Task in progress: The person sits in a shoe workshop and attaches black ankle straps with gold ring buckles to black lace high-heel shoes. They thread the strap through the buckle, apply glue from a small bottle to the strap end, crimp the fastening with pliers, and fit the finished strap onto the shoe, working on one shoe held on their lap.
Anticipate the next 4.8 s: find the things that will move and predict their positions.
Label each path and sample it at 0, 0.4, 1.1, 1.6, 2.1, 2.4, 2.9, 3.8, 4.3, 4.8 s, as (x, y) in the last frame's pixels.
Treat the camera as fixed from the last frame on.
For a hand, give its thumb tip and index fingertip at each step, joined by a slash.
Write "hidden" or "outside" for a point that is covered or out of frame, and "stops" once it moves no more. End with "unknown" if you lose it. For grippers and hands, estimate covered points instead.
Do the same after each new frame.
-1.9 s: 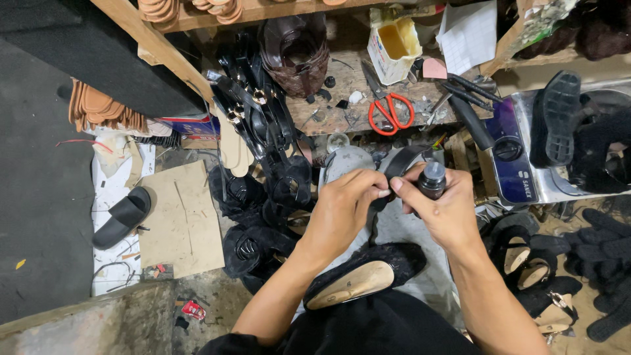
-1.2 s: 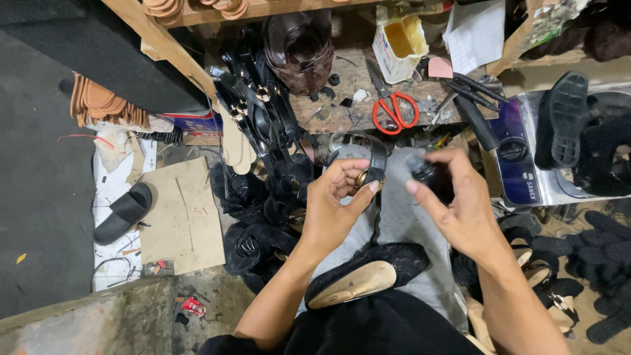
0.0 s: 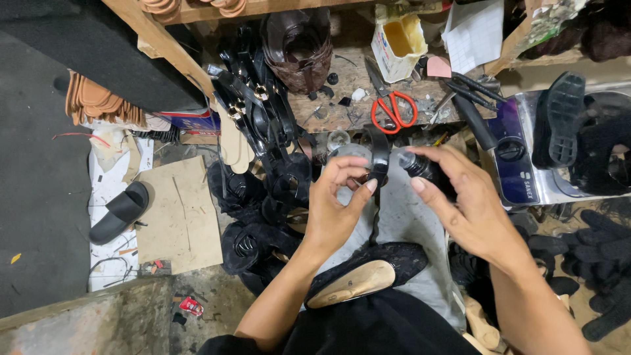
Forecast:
black strap with gold ring buckle: (379, 164) (383, 176) (399, 168) (379, 163) (374, 144) (371, 163) hidden hidden hidden hidden
small dark glue bottle: (421, 167) (423, 164) (426, 174) (443, 173) (406, 189) (389, 196) (435, 217) (492, 251) (479, 252) (489, 258)
left hand: (373, 184)/(367, 164) (371, 189)/(381, 175) (378, 194)/(384, 186) (380, 180)/(376, 159) (384, 195)/(394, 162) (374, 203)/(384, 176) (388, 207)/(409, 179) (470, 207)/(489, 194) (474, 216)/(490, 205) (474, 218)/(488, 211)
right hand: (411, 185)/(411, 151) (401, 170)/(401, 170) (396, 180)/(403, 182) (406, 177)/(413, 171) (392, 199)/(401, 172) (382, 212)/(397, 180) (420, 231)/(449, 209) (473, 266)/(510, 244) (463, 264)/(484, 238) (472, 272)/(504, 250)

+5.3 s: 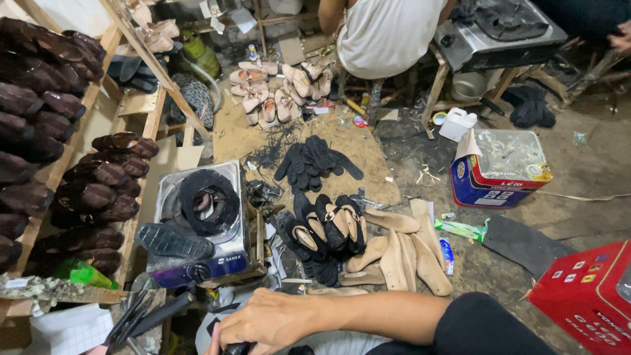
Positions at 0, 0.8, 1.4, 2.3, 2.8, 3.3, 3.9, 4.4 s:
black strap with gold ring buckle: (213, 325) (227, 321) (223, 297) outside outside outside outside outside
small dark glue bottle: (237, 349) (246, 299) (242, 318) outside outside outside outside outside
left hand: (237, 311)/(235, 299) (231, 313)/(231, 304) (224, 312)/(227, 304) outside outside outside outside outside
right hand: outside/(227, 343) (226, 324)/(239, 327) (224, 334)/(234, 325) outside outside outside outside outside

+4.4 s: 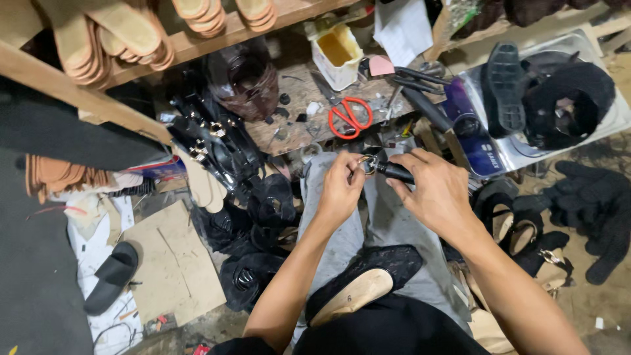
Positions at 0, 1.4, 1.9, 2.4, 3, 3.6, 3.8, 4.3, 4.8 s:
black strap with gold ring buckle: (370, 161) (386, 180) (377, 183) (380, 183) (359, 182) (393, 177) (394, 178) (395, 173) (360, 171)
small dark glue bottle: (395, 172) (401, 104) (382, 92) (378, 89) stops
small shiny scrap strip: hidden hidden hidden (411, 178) (314, 119) stops
left hand: (361, 166)/(354, 168) (379, 188)/(376, 187) (363, 182)/(365, 184) (372, 181)/(371, 179) (350, 189)/(354, 177) (366, 194)/(371, 180) (363, 195)/(362, 176) (342, 179)/(353, 166) (339, 173)/(350, 177)
right hand: (391, 182)/(395, 161) (379, 107)/(386, 81) (366, 91)/(384, 47) (383, 167)/(384, 156) (366, 106)/(364, 105) (410, 178)/(404, 169) (410, 175)/(406, 159) (415, 170)/(411, 154) (405, 187)/(392, 195)

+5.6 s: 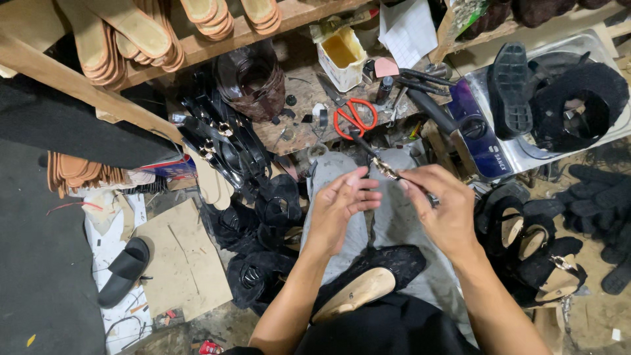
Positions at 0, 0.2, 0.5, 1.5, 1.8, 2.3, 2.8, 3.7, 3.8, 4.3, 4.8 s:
black strap with gold ring buckle: (385, 170) (375, 178) (367, 177) (374, 182) (376, 184) (375, 183) (375, 184) (371, 182) (372, 182) (367, 184) (378, 185)
left hand: (350, 180)/(366, 172) (362, 183)/(371, 177) (355, 182)/(362, 170) (368, 191)/(370, 178) (374, 195)/(370, 182) (374, 194)/(369, 182) (376, 196)/(369, 184) (370, 191)/(365, 184) stops
right hand: (403, 185)/(402, 173) (396, 190)/(391, 177) (404, 192)/(400, 176) (391, 192)/(393, 179) (392, 191)/(392, 180) (388, 191)/(391, 182) (386, 191)/(389, 182) (385, 193)/(387, 178) (385, 193)/(386, 180) (383, 194)/(385, 187) (394, 208)/(403, 201)

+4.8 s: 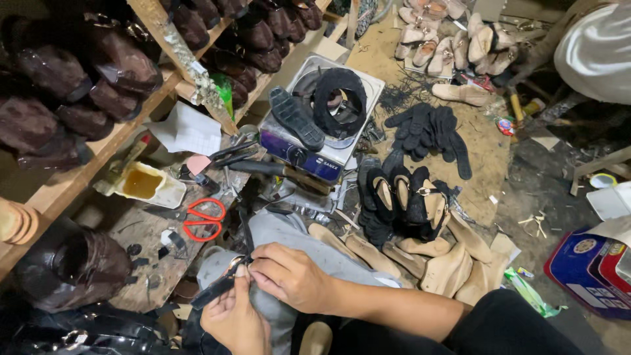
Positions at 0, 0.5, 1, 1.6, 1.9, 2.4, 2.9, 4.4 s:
black strap with gold ring buckle: (238, 266) (235, 255) (246, 251) (246, 251) (244, 252) (241, 260) (240, 259) (233, 264)
left hand: (242, 270)/(237, 268) (242, 263)/(237, 255) (227, 263)/(241, 252) (228, 262)/(230, 253) (234, 262)/(233, 259) (242, 264)/(245, 262) (246, 257)/(249, 258) (241, 259)/(247, 270)
right hand: (256, 277)/(256, 269) (269, 257)/(259, 239) (265, 250)/(259, 242) (266, 251)/(260, 243) (257, 253)/(252, 238) (251, 261)/(245, 253) (251, 260)/(247, 255) (251, 277)/(241, 276)

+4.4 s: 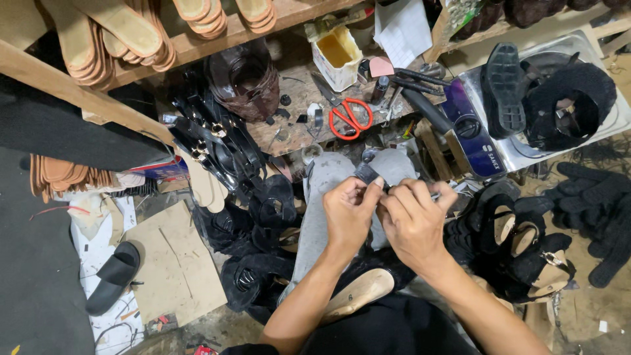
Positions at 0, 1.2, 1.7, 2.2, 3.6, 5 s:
black strap with gold ring buckle: (375, 180) (374, 182) (316, 198) (321, 187) (330, 177) (401, 153)
black-handled pliers: (419, 81) (419, 81) (419, 81) (416, 89) (412, 84) (458, 202)
left hand: (379, 182)/(376, 193) (368, 190)/(370, 183) (304, 196)/(309, 185) (311, 186)/(317, 179) (321, 180)/(326, 167) (384, 128)/(398, 115)
right hand: (382, 203)/(382, 196) (390, 189)/(390, 177) (403, 109)/(402, 102) (408, 76)/(407, 68) (398, 62)/(401, 51) (437, 197)/(468, 198)

